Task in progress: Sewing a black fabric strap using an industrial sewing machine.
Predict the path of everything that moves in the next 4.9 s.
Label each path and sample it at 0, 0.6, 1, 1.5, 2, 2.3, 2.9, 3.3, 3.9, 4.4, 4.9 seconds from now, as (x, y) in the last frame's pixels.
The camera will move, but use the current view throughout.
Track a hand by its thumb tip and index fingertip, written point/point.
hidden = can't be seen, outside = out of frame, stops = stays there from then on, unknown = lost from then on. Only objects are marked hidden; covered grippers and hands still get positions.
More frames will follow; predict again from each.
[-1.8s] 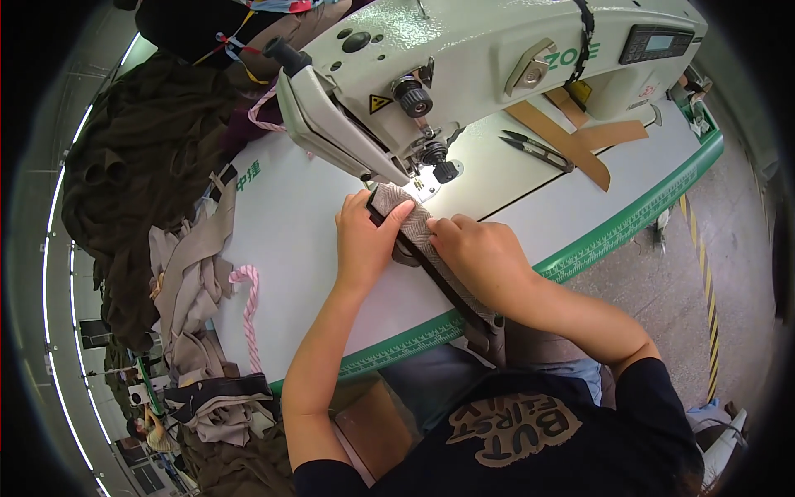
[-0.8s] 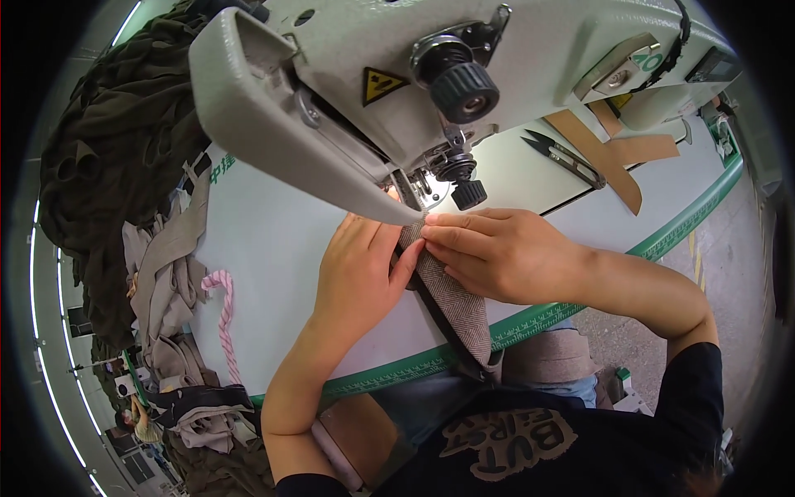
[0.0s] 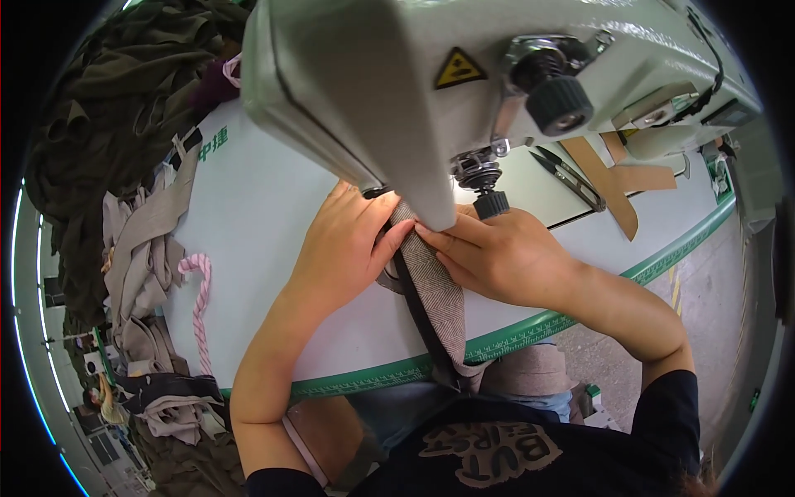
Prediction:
grey and black fabric strap: (436, 298) (439, 292) (435, 290) (429, 290) (429, 291) (428, 291) stops
left hand: (401, 224)/(396, 193) (404, 225)/(404, 198) (404, 228)/(415, 202) (396, 245)/(413, 212) (389, 234)/(387, 216) (395, 235)/(396, 218) (392, 233)/(411, 205) (394, 233)/(411, 204) (391, 231)/(411, 202) (389, 231)/(404, 208) (390, 228)/(403, 207)
right hand: (446, 255)/(423, 229) (469, 256)/(427, 231) (467, 254)/(430, 234) (467, 298)/(436, 245) (465, 302)/(433, 244) (465, 299)/(432, 242) (464, 301)/(432, 241) (461, 299)/(433, 240) (459, 297)/(431, 238) stops

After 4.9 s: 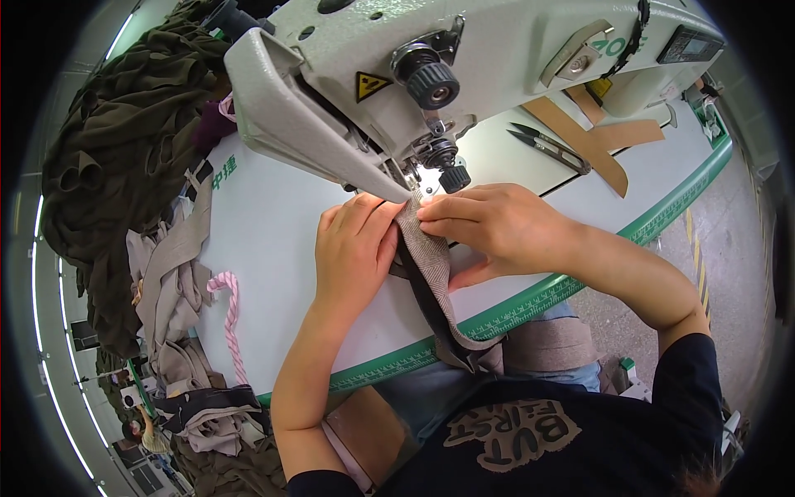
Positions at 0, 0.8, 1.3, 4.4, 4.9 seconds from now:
grey and black fabric strap: (429, 273) (433, 289) (425, 299) outside (337, 301)
left hand: (392, 224)/(400, 202) (391, 248)/(389, 228) (449, 360)/(440, 355) outside outside
right hand: (461, 278)/(430, 227) (471, 304)/(456, 265) (484, 373)/(487, 353) unknown

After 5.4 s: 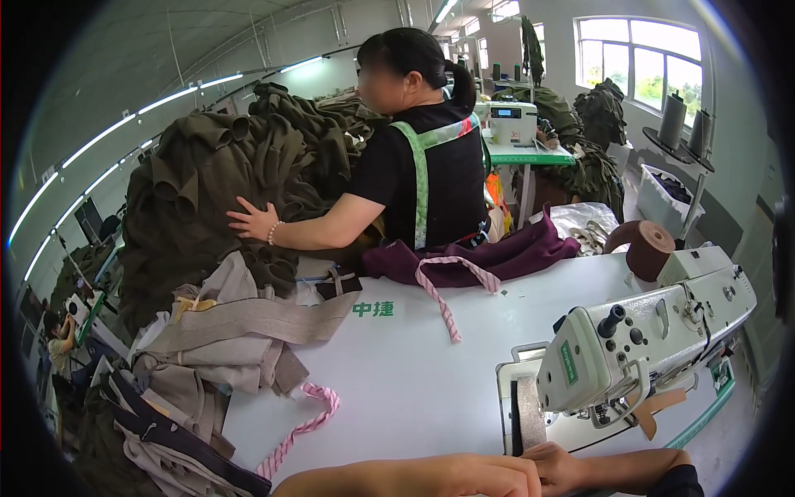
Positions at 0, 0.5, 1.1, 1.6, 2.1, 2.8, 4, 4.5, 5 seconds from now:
left hand: outside (496, 432)/(495, 429) (498, 406)/(503, 396) (496, 405)/(503, 396) (495, 405)/(503, 396) (494, 392)/(503, 369) (410, 313)/(408, 282) (421, 321)/(413, 287) (422, 323)/(419, 292)
right hand: (510, 491)/(506, 481) outside/(499, 490) outside/(502, 490) stops

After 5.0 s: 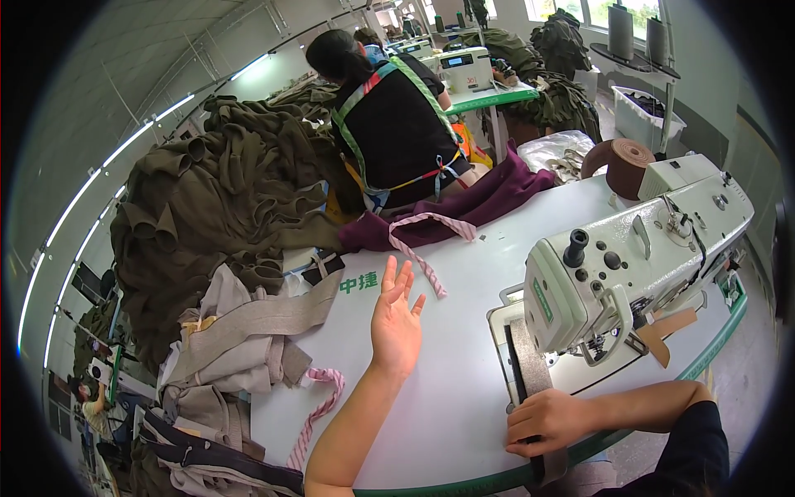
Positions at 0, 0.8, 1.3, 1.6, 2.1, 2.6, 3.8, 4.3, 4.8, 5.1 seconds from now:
grey and black fabric strap: (535, 391) (536, 392) (536, 392) (538, 393) (535, 403) stops
left hand: (396, 287)/(393, 257) (398, 286)/(400, 261) (401, 288)/(406, 263) (456, 315)/(446, 278) (495, 351)/(498, 340) (489, 349)/(492, 335) stops

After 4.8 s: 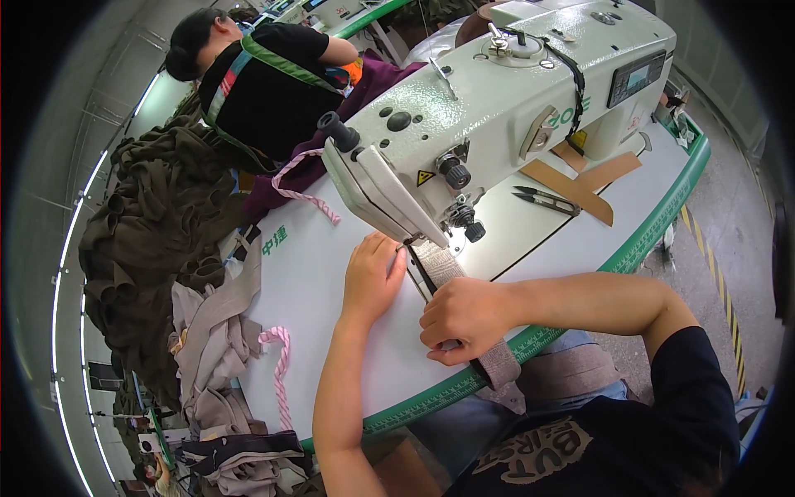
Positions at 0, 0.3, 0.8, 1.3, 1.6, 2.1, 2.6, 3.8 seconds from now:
grey and black fabric strap: (462, 306) (462, 304) (461, 300) (461, 297) (461, 296) (459, 298) (458, 288) (460, 294)
left hand: (402, 253)/(398, 248) (403, 254)/(399, 247) (403, 254)/(399, 247) (402, 254)/(398, 247) (403, 253)/(400, 246) (402, 253)/(400, 240) (390, 254)/(388, 235) (348, 255)/(341, 238)

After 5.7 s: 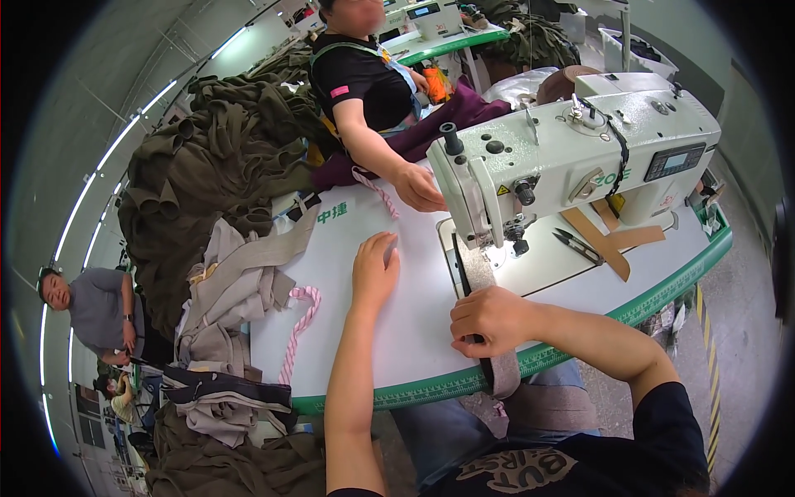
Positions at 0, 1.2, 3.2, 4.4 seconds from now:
small metal presser foot: hidden (456, 208) (393, 261) (396, 264)

